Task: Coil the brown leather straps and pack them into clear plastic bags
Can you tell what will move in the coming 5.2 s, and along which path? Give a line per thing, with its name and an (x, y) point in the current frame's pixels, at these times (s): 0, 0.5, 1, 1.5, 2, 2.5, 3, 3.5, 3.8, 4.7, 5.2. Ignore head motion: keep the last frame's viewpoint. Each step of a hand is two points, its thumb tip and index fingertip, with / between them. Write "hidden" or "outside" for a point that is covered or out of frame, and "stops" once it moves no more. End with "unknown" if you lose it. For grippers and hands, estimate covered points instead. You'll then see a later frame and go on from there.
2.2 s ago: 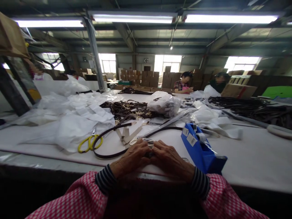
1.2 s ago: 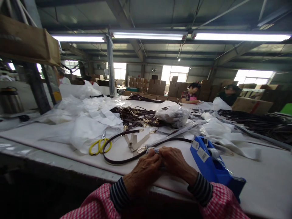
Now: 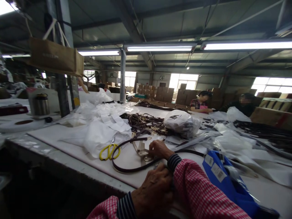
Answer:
coiled brown strap in clear plastic sleeve: (163, 167) (157, 162) (164, 167) (171, 172) (179, 176) (181, 175) stops
off-white paper strip: (147, 151) (192, 164) (191, 206) (197, 215) (196, 215) (191, 194) (185, 180) (185, 185) stops
left hand: (173, 195)/(171, 190) (162, 154)/(157, 161) unknown
right hand: (148, 150)/(149, 147) (197, 172)/(195, 175) (194, 218)/(188, 216) outside/(190, 217) (194, 211)/(185, 202) (194, 196)/(185, 194) (187, 181)/(184, 174) (184, 177)/(186, 180) (184, 177)/(185, 179) (188, 177)/(187, 184) (189, 182)/(184, 178)

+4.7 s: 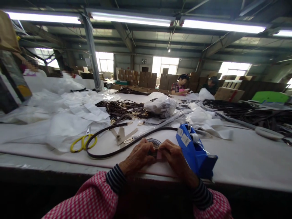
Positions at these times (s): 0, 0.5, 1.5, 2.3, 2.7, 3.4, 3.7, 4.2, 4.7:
coiled brown strap in clear plastic sleeve: (154, 147) (154, 147) (154, 146) (153, 147) (152, 147) (151, 146) (147, 143) (146, 140) (145, 137)
off-white paper strip: (159, 155) (159, 154) (158, 153) (156, 152) (156, 149) (153, 147) (150, 143) (148, 140) (147, 136)
left hand: (152, 158)/(153, 154) (153, 157)/(155, 153) (154, 155)/(157, 156) (158, 155)/(154, 158) (154, 152)/(153, 151) (153, 147)/(150, 149) (149, 145)/(146, 143) (148, 142)/(141, 142) (148, 138)/(141, 140)
right hand: (160, 149)/(159, 154) (161, 152)/(157, 150) (159, 149)/(157, 153) (160, 155)/(158, 158) (163, 153)/(155, 150) (169, 162)/(166, 140) (218, 147)/(216, 153) (212, 150)/(213, 157) (215, 167)/(216, 176)

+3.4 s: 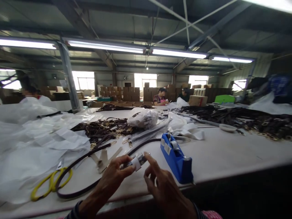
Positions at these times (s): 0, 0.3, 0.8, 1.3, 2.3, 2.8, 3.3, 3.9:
coiled brown strap in clear plastic sleeve: (134, 163) (130, 161) (129, 158) (127, 155) (130, 166) (135, 172) (129, 181) hidden
off-white paper strip: (136, 164) (133, 161) (131, 158) (129, 154) (133, 165) (135, 167) hidden hidden
left hand: (136, 164)/(134, 167) (132, 162)/(129, 161) (131, 159)/(124, 161) (129, 156)/(124, 159) (133, 168)/(128, 172) (133, 166)/(127, 173) (131, 178)/(126, 185) (83, 185)/(85, 185)
right hand: (152, 176)/(146, 154) (189, 150)/(190, 155) (186, 154)/(189, 160) (190, 168)/(194, 177) (135, 167)/(140, 177) (135, 173)/(137, 179) (135, 177)/(128, 170) (135, 116)/(133, 114)

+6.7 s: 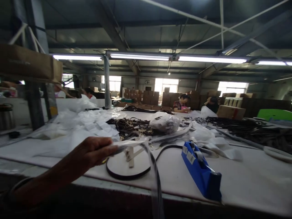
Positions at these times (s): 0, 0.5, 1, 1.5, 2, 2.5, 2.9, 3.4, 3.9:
brown leather strap in clear plastic sleeve: (153, 163) (164, 193) (153, 189) (153, 189) (159, 182) (149, 189) (139, 181) (146, 176) (141, 165)
left hand: (117, 147)/(105, 159) (162, 181)/(143, 185) (146, 167)/(128, 190) (143, 190)/(142, 190) (135, 173)/(133, 179) (140, 191)/(130, 201) (127, 180)/(120, 188) (127, 205)/outside (144, 143)/(147, 146)

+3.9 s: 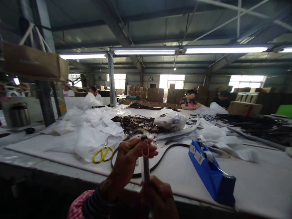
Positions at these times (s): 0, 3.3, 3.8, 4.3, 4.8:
brown leather strap in clear plastic sleeve: (146, 164) (162, 138) (168, 173) (161, 189) (166, 146)
left hand: (148, 142)/(152, 144) (147, 112)/(154, 111) (156, 162)/(156, 164) (161, 161)/(166, 185) (171, 150)/(174, 152)

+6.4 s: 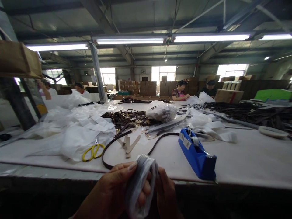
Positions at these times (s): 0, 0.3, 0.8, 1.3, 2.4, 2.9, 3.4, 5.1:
brown leather strap in clear plastic sleeve: (142, 186) (150, 156) (164, 152) (161, 155) (161, 157) (157, 165) (137, 176) (144, 159)
left hand: (140, 165)/(148, 178) (147, 146)/(154, 145) (162, 166)/(163, 162) (158, 169)/(161, 166) unknown
right hand: (156, 173)/(149, 174) (151, 171)/(145, 178) (157, 163)/(155, 171) (160, 167)/(161, 174) (164, 165)/(164, 168) (140, 149)/(135, 147) (136, 151)/(134, 151) unknown

